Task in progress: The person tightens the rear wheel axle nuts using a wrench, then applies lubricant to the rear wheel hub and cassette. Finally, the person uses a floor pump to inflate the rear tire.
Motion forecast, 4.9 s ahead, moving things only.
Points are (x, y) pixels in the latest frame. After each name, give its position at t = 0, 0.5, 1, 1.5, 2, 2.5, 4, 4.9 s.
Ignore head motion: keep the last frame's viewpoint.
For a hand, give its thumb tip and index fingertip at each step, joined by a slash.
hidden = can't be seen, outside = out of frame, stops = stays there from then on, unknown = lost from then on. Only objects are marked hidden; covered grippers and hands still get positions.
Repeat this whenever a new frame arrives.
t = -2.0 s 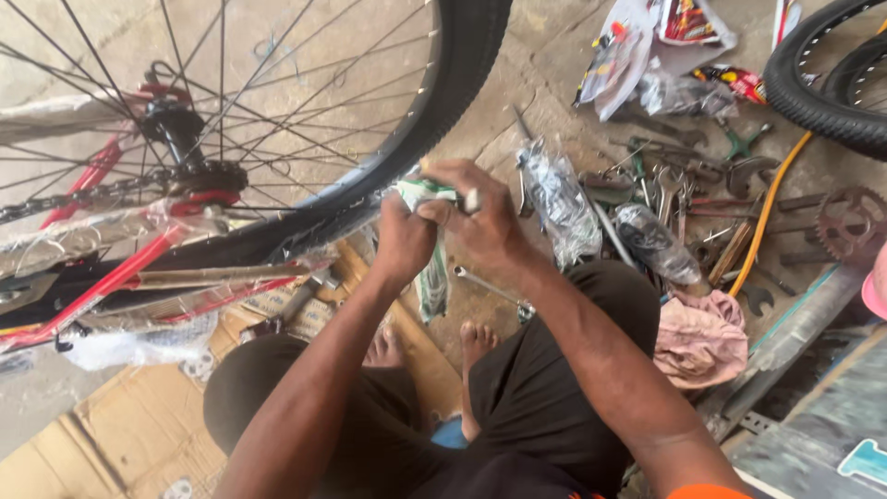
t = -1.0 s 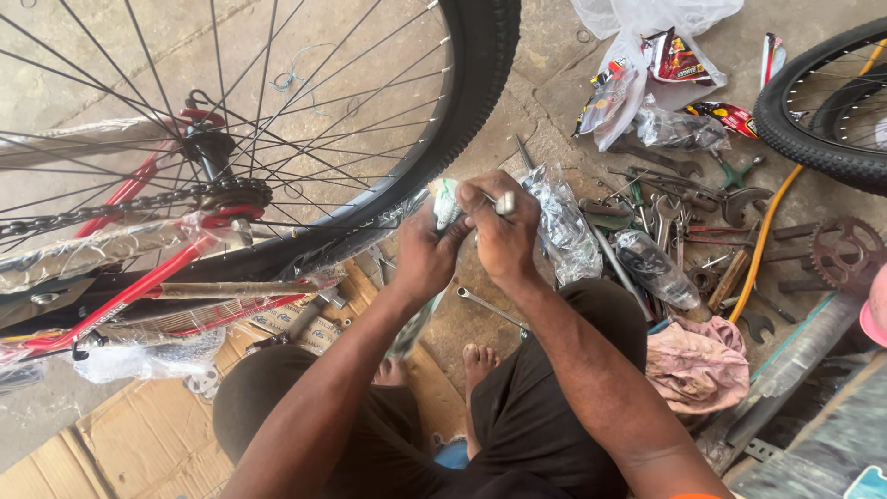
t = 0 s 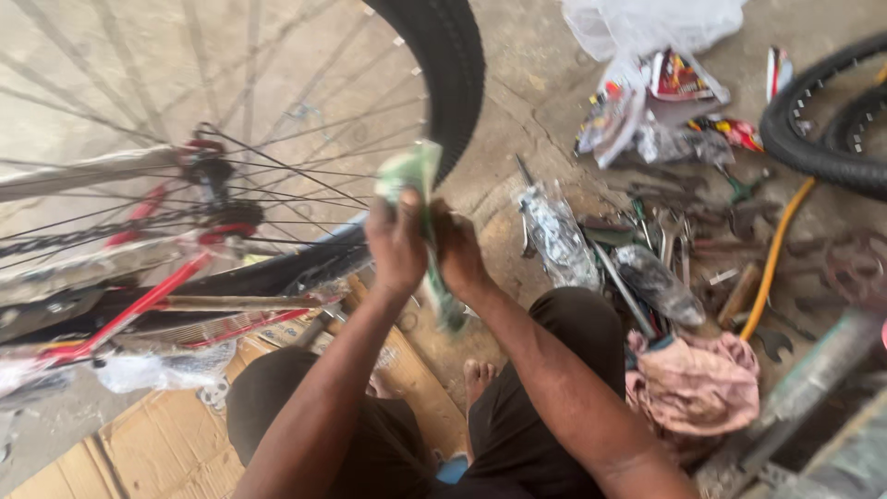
green and white plastic packet: (423, 229) (425, 236) (429, 251) (428, 232) (428, 271) (443, 233) (448, 258) (446, 248)
steel ring wrench: (463, 210) (435, 238) (429, 238) (433, 251) (429, 231) (482, 284) (496, 271) (496, 271)
black-handled scissors: (525, 180) (525, 180) (525, 180) (525, 180) (525, 180) (525, 180) (517, 207) (470, 347)
left hand: (408, 189)/(413, 175) (388, 168)/(405, 176) (382, 173)/(395, 189) (391, 177)/(406, 181) (429, 213)/(417, 213) (439, 215)/(422, 224) (452, 217)/(443, 225) (439, 193)/(436, 195)
right hand: (441, 196)/(429, 222) (413, 230)/(414, 244) (411, 225)/(406, 244) (412, 237)/(419, 239) (416, 230)/(422, 238) (483, 240)/(485, 241) (505, 226)/(524, 220) (509, 382)/(476, 361)

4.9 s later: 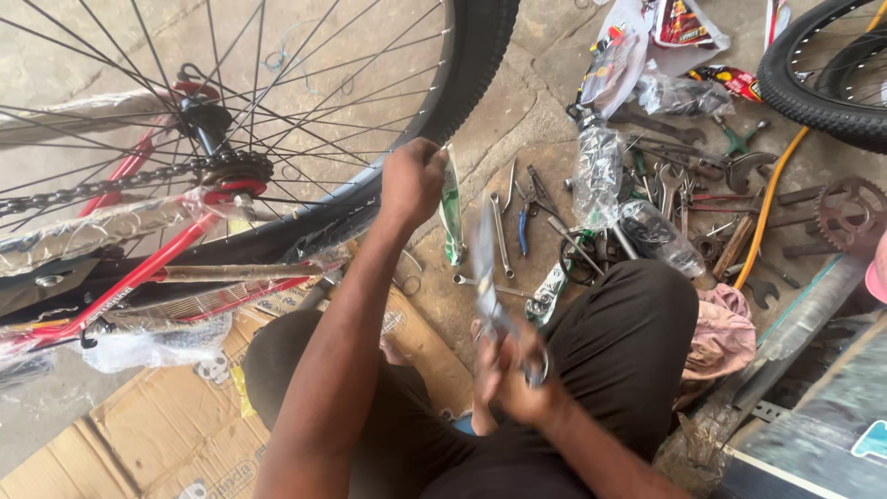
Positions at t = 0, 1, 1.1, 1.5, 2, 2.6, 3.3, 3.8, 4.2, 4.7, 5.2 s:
green and white plastic packet: (450, 208) (463, 229) (470, 230) (474, 223) (488, 162) (492, 160) (491, 164) (492, 160) (449, 170) (423, 176) (385, 305)
black-handled scissors: (495, 308) (480, 231) (496, 226) (502, 228) (550, 182) (501, 218) stops
left hand: (444, 149)/(439, 152) (470, 176)/(463, 179) (478, 188)/(470, 192) (472, 209)/(474, 172) (468, 218)/(462, 196) (457, 234)/(452, 219) (435, 219)/(429, 202) (413, 224)/(406, 206) (452, 223)/(424, 162) (370, 227)/(372, 225) (380, 240)/(355, 216)
right hand: (526, 341)/(489, 322) (505, 255)/(459, 236) (524, 250)/(464, 232) (540, 241)/(487, 236) (526, 170)/(543, 171) (454, 227)/(480, 227) (452, 227)/(457, 224) (457, 212)/(457, 205) (475, 161)/(465, 149) (437, 183)/(439, 177) (318, 311)/(299, 310)

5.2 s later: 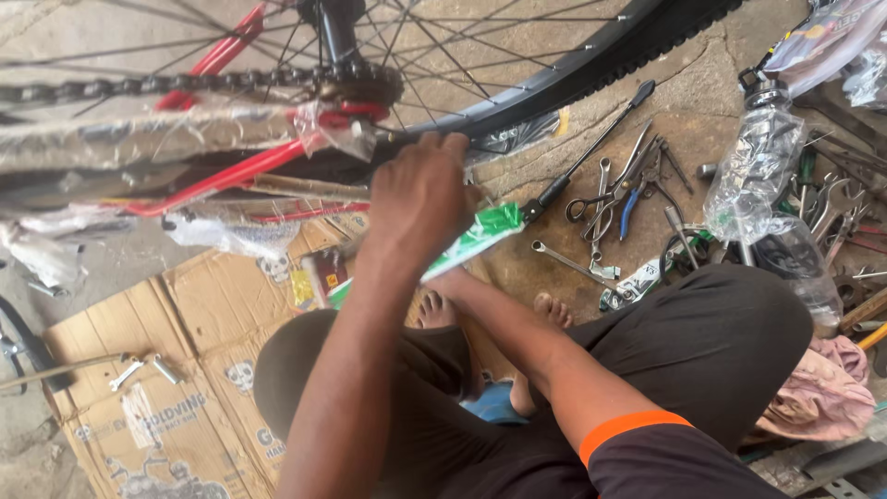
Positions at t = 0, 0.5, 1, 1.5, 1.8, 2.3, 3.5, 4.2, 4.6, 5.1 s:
green and white plastic packet: (450, 249) (404, 235) stops
black bicycle kickstand: (582, 157) (582, 157) (582, 157) (582, 157) (582, 157) (582, 157) (580, 170) (580, 155) (684, 86) (811, 109)
steel ring wrench: (574, 266) (574, 266) (574, 266) (574, 266) (574, 266) (567, 264) (536, 268) (502, 247) (594, 205) (685, 264)
left hand: (477, 192)/(457, 157) (511, 200)/(498, 171) (511, 197)/(493, 171) (506, 207)/(492, 186) (530, 200)/(521, 178) (539, 180)/(526, 165) (557, 187)/(547, 164) (516, 192)/(511, 175) (624, 130)/(580, 116) (705, 168)/(670, 147)
right hand: (383, 238)/(363, 231) (397, 221)/(378, 217) (401, 223)/(379, 216) (414, 217)/(395, 206) (452, 198)/(439, 182) (544, 253)/(558, 242) (504, 202)/(519, 211) (509, 173)/(510, 192) (631, 102)/(621, 135) (633, 189)/(628, 216)

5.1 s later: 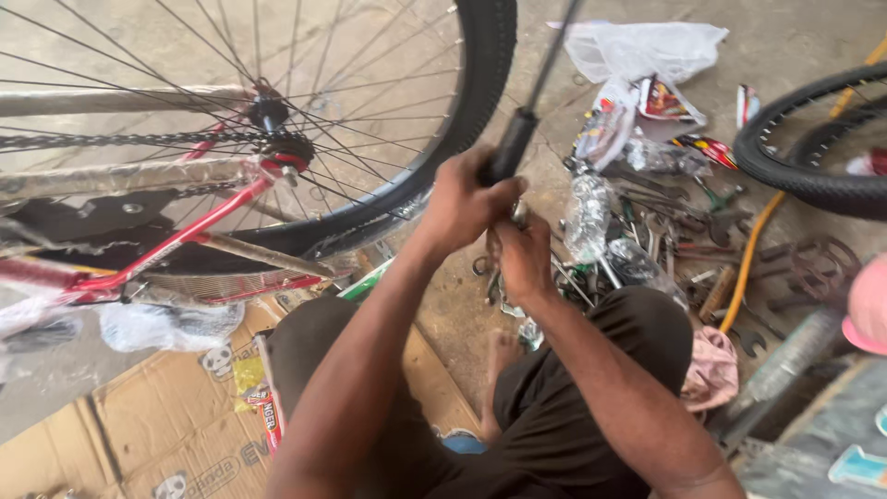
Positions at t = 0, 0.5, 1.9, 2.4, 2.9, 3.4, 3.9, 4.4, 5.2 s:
black bicycle kickstand: (524, 122) (346, 167) outside hidden outside outside hidden hidden outside
steel ring wrench: (513, 229) (451, 215) (606, 55) outside outside outside outside outside outside
left hand: (518, 183)/(500, 180) (366, 246)/(357, 241) (467, 190)/(446, 195) outside outside outside outside outside outside
right hand: (493, 216)/(498, 237) (439, 259)/(428, 249) (526, 169)/(512, 188) outside outside outside outside outside outside

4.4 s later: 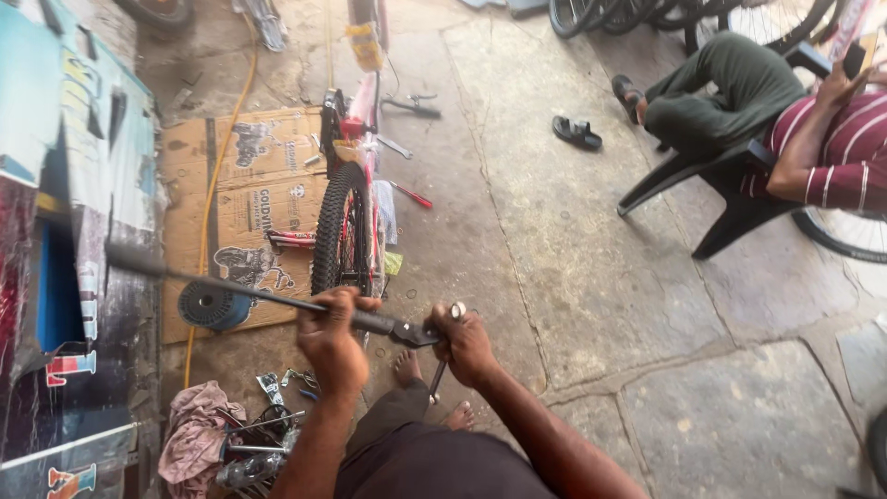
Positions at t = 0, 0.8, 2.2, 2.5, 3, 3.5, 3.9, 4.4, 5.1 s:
black bicycle kickstand: (284, 301) (375, 315) (339, 335) (360, 352) (386, 358) (385, 355) (388, 352) (410, 339) (402, 337)
steel ring wrench: (445, 355) (451, 296) (438, 277) (452, 300) (447, 336) (418, 327) (416, 312) (401, 302) (386, 298)
left hand: (347, 294)/(342, 295) (401, 289)/(397, 280) (392, 280)/(376, 266) (389, 304)/(380, 290) (394, 315)/(379, 303) (392, 311)/(376, 299) (391, 312)/(383, 298) (390, 304)/(386, 297) (389, 302)/(382, 293)
right hand: (439, 305)/(427, 325) (437, 272)/(432, 273) (432, 237)/(417, 231) (444, 266)/(432, 263) (431, 315)/(428, 314) (407, 306)/(406, 304) (402, 305)/(400, 306) (384, 295)/(382, 301) (382, 289)/(375, 298)

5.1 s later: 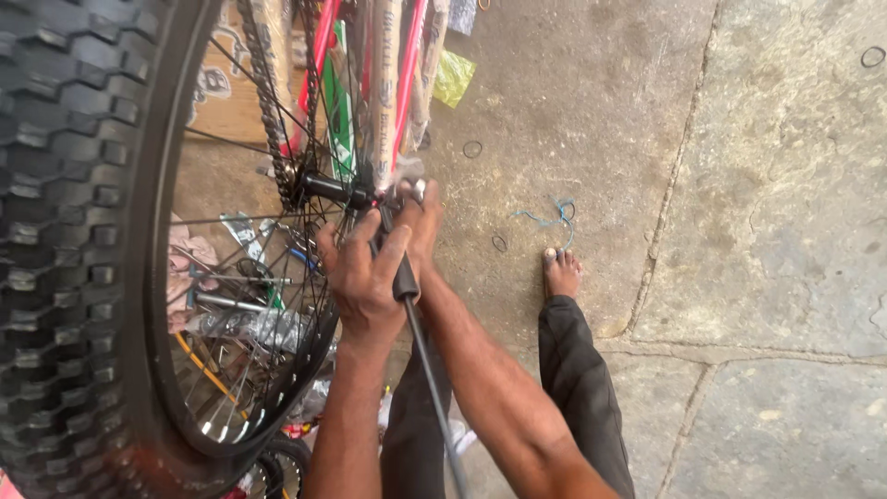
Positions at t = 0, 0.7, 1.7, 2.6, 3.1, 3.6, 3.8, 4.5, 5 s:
black bicycle kickstand: (421, 347) (409, 361) (421, 355) (411, 358) (417, 355) (420, 354) (420, 353) (429, 357) (455, 351)
steel ring wrench: (417, 194) (446, 219) (438, 217) (432, 217) (435, 223) (431, 220) (436, 215) (438, 201) (513, 260)
left hand: (414, 246)/(403, 227) (403, 245)/(398, 220) (406, 241)/(402, 223) (402, 243)/(401, 221) (405, 242)/(403, 222) (405, 239)/(402, 220) (406, 243)/(402, 220) (423, 239)/(406, 217) (418, 240)/(423, 212)
right hand: (414, 175)/(398, 186) (404, 217)/(404, 212) (405, 209)/(405, 199) (402, 216)/(406, 206) (408, 219)/(416, 195) (409, 204)/(410, 212) (416, 191)/(414, 225) (420, 191)/(410, 170) (491, 267)/(493, 241)

